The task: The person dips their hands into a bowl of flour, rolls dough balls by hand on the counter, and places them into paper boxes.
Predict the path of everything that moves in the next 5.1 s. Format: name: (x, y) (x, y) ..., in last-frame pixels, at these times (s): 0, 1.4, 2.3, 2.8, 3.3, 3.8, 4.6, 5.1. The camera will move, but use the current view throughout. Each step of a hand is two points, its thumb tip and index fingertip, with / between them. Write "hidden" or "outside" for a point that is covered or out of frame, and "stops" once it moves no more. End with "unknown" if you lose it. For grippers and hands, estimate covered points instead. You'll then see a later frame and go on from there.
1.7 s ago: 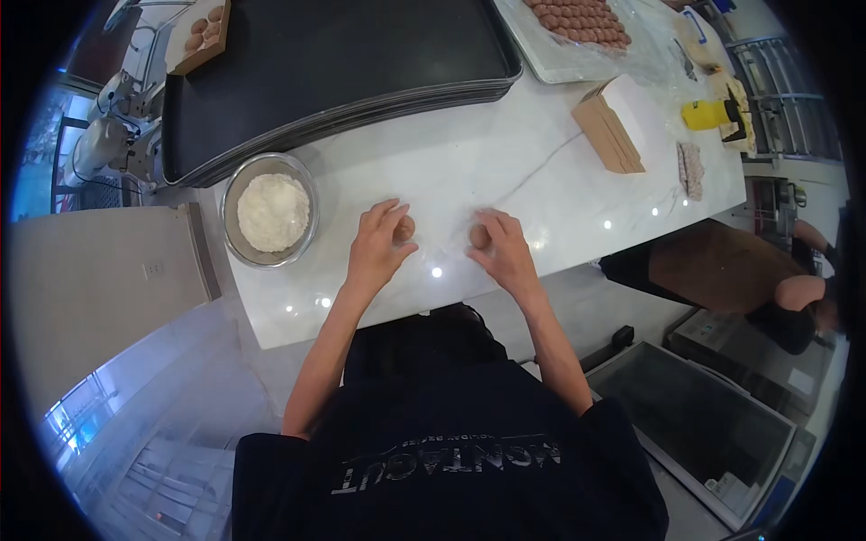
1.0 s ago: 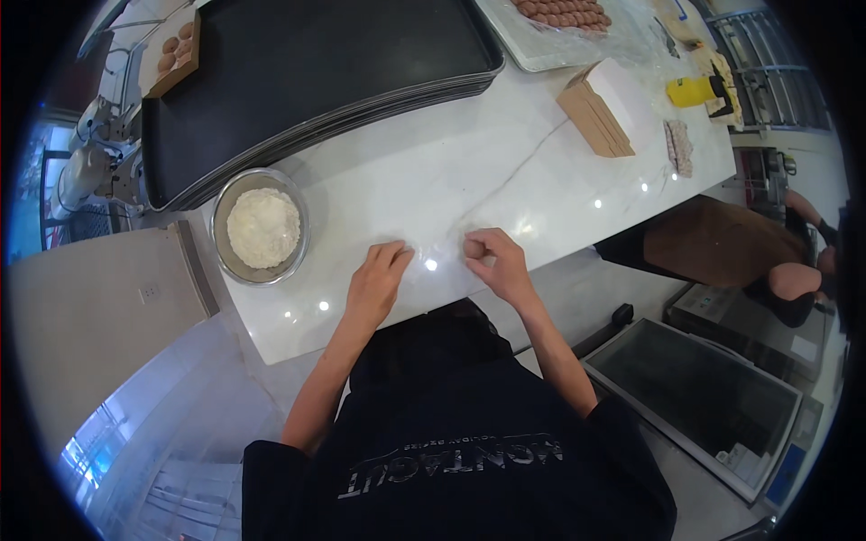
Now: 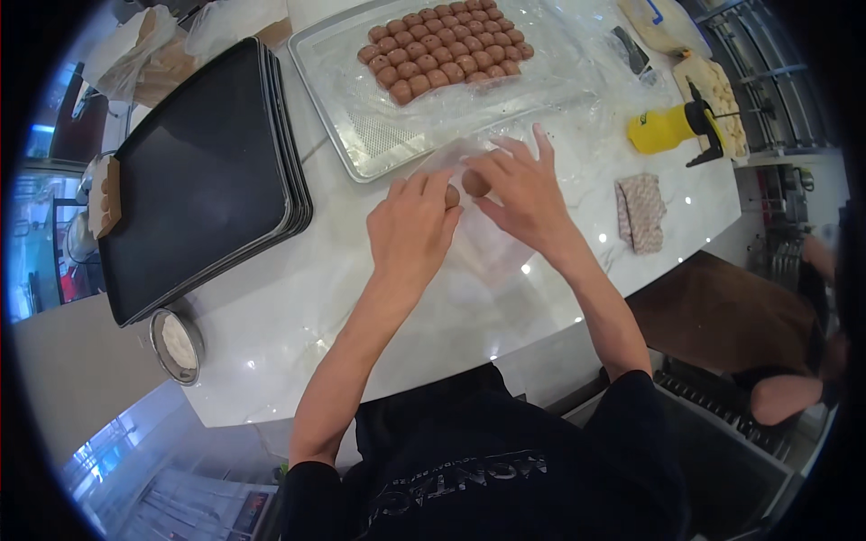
brown dough ball: (475, 183) (458, 176) stops
brown dough ball: hidden hidden hidden hidden (367, 47) (360, 53) (352, 61) (336, 252)
left hand: (459, 213)/(453, 186) (361, 332)/(337, 298) (292, 321)/(266, 285) (278, 320)/(262, 294) (381, 65)/(372, 80) (370, 52)/(356, 53) (356, 55)/(337, 50) (337, 256)/(325, 243)
right hand: (481, 191)/(473, 169) (365, 330)/(347, 303) (318, 311)/(328, 273) (304, 339)/(302, 294) (445, 69)/(441, 58) (402, 35)/(401, 33) (377, 43)/(372, 29) (396, 35)/(383, 15)

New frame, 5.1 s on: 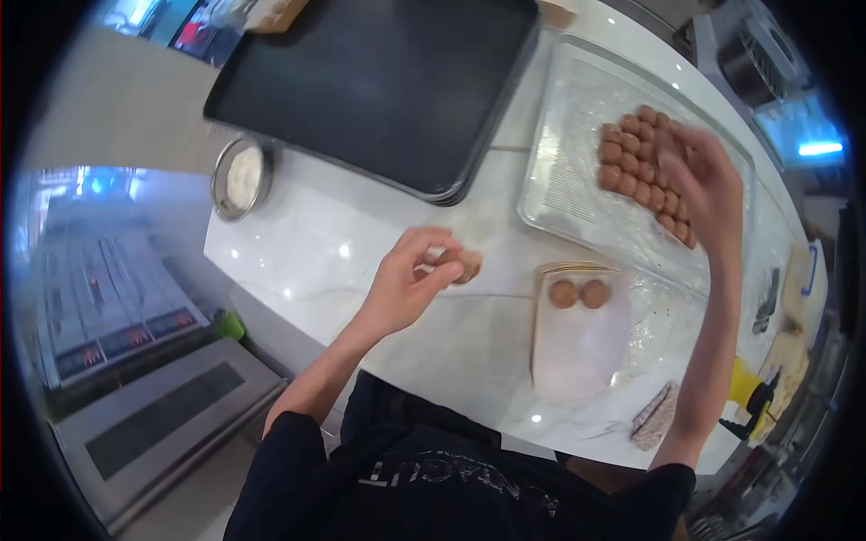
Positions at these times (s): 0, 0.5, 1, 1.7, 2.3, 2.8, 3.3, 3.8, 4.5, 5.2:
brown dough ball: (460, 265) (313, 204) (315, 227) (284, 237) hidden hidden hidden hidden hidden hidden
brown dough ball: (673, 146) (371, 255) (392, 272) (390, 300) hidden hidden hidden hidden hidden hidden
left hand: (456, 265)/(454, 243) (315, 196)/(319, 186) (331, 233)/(327, 206) (306, 241)/(309, 223) (320, 270)/(330, 255) (315, 279)/(325, 263) (316, 244)/(323, 223) (345, 222)/(351, 199) (333, 264)/(344, 247) (346, 228)/(356, 211)
right hand: (666, 155)/(672, 127) (381, 262)/(391, 241) (401, 289)/(413, 271) (394, 290)/(408, 283) (366, 294)/(376, 269) (384, 313)/(393, 289) (395, 299)/(403, 274) (402, 262)/(419, 239) (354, 303)/(360, 282) (390, 257)/(402, 236)

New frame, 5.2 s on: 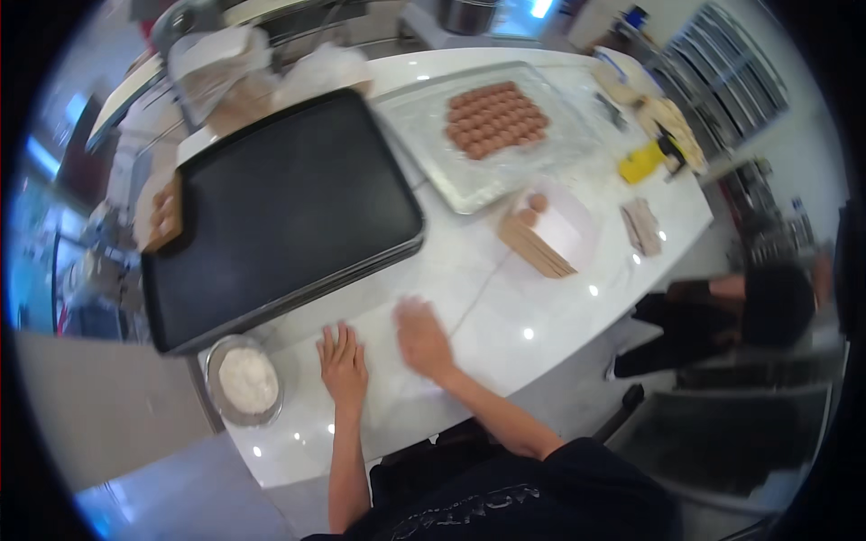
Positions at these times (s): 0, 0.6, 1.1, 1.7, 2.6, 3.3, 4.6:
brown dough ball: hidden hidden hidden hidden (346, 396) (346, 396) (329, 360)
left hand: (356, 348)/(351, 330) (336, 372)/(336, 359) (329, 339)/(329, 334) (383, 376)/(377, 376) (367, 381)/(332, 358) (360, 386)/(341, 362) (318, 436)/(303, 423)
right hand: (405, 333)/(399, 311) (411, 360)/(406, 350) (389, 341)/(394, 336) (406, 374)/(409, 373) (440, 368)/(452, 331) (413, 366)/(416, 338) (321, 354)/(324, 352)

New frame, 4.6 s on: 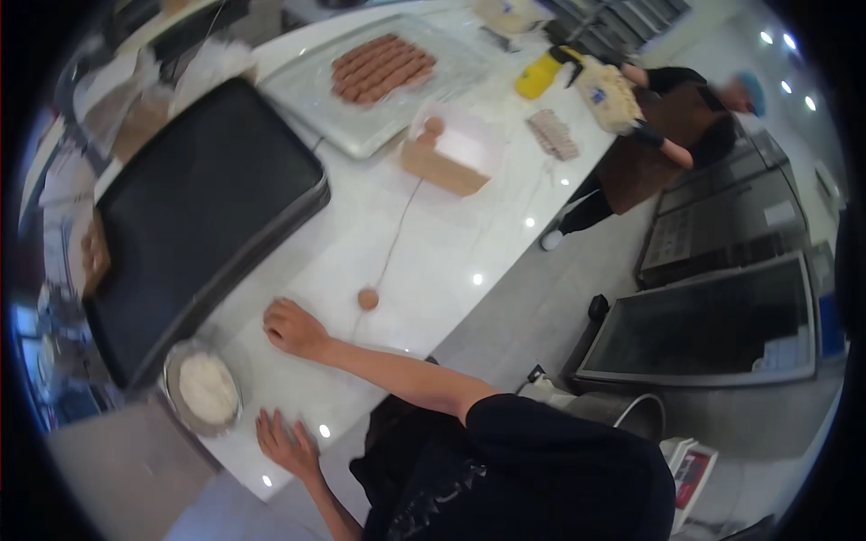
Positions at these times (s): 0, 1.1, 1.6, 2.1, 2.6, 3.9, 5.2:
brown dough ball: (275, 331) hidden hidden (405, 197) (457, 142) (451, 152) (451, 152)
brown dough ball: (368, 299) (378, 294) (367, 298) (458, 146) (459, 139) stops
left hand: (294, 421)/(276, 412) (335, 350)/(315, 327) (328, 365)/(315, 343) (412, 228)/(392, 198) (449, 158)/(445, 126) (355, 310)/(336, 294) (242, 453)/(255, 443)
right hand: (271, 334)/(272, 331) (376, 313)/(363, 282) (373, 311)/(362, 303) (462, 159)/(449, 134) (462, 136)/(460, 128) (413, 71)/(405, 63) (216, 411)/(200, 370)

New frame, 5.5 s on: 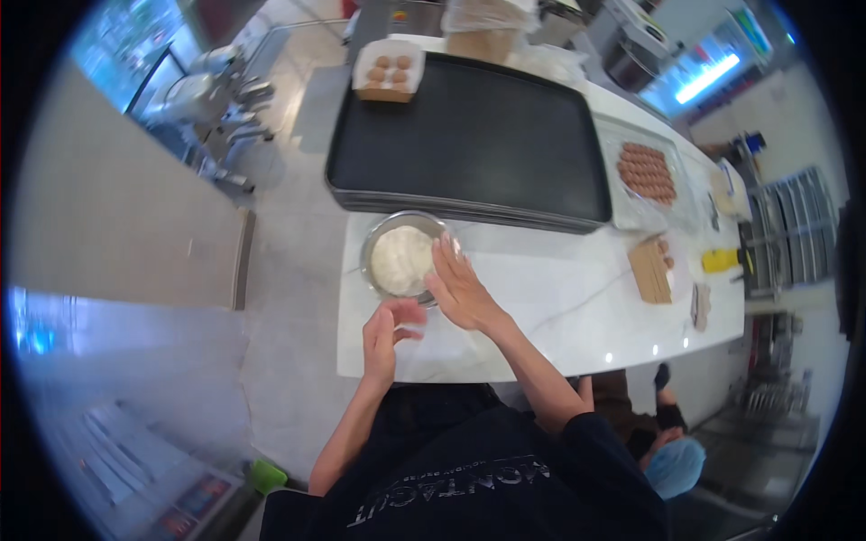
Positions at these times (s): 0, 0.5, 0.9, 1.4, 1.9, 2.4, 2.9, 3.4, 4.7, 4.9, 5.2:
brown dough ball: hidden hidden hidden hidden (627, 156) (626, 239) (557, 297) (532, 303) hidden hidden hidden
brown dough ball: hidden hidden hidden hidden hidden (654, 168) (626, 187) (666, 165) hidden hidden hidden
left hand: (388, 308)/(414, 302) (484, 243)/(523, 255) (499, 273)/(499, 278) (561, 285)/(553, 284) (608, 258)/(602, 251) (616, 232)/(610, 228) (555, 285)/(555, 286) (530, 301)/(527, 296) (516, 317)/(520, 299) (514, 319)/(520, 296) (521, 318)/(529, 296)
right hand: (428, 277)/(438, 243) (481, 279)/(517, 257) (618, 225)/(621, 216) (615, 167)/(610, 165) (631, 166)/(631, 165) (632, 230)/(626, 218) (619, 182)/(618, 181) (656, 152)/(644, 156) (545, 311)/(554, 288) (539, 314)/(551, 291) (537, 304)/(544, 285)

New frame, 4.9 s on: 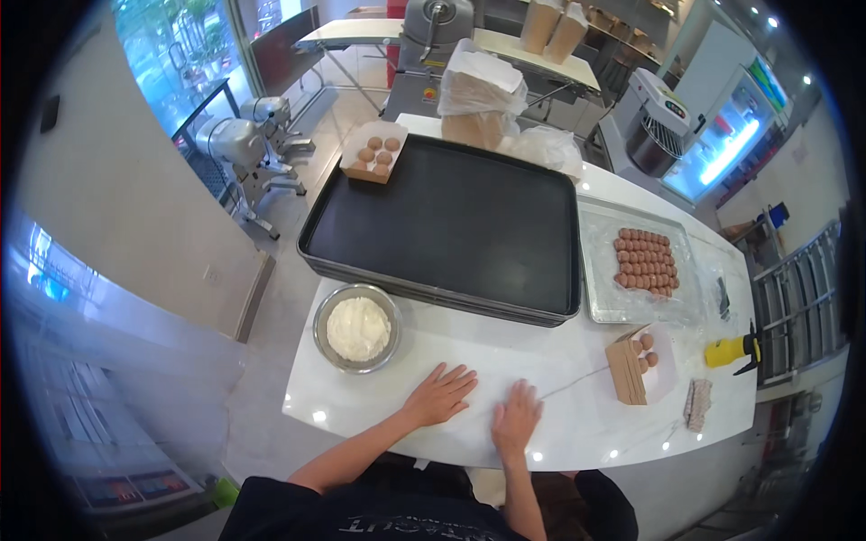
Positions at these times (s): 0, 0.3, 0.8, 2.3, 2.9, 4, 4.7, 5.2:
left hand: (467, 403)/(477, 382) (474, 403)/(486, 384) (471, 406)/(482, 388) (471, 378)/(475, 358) (484, 379)/(491, 361) (469, 372)/(475, 355) (465, 390)/(470, 374) (467, 373)/(468, 368)
right hand: (497, 404)/(514, 382) (495, 393)/(506, 375) (493, 403)/(501, 387) (510, 403)/(522, 383) (507, 393)/(513, 376) (515, 389)/(517, 377) (505, 404)/(505, 405) (516, 399)/(517, 401)

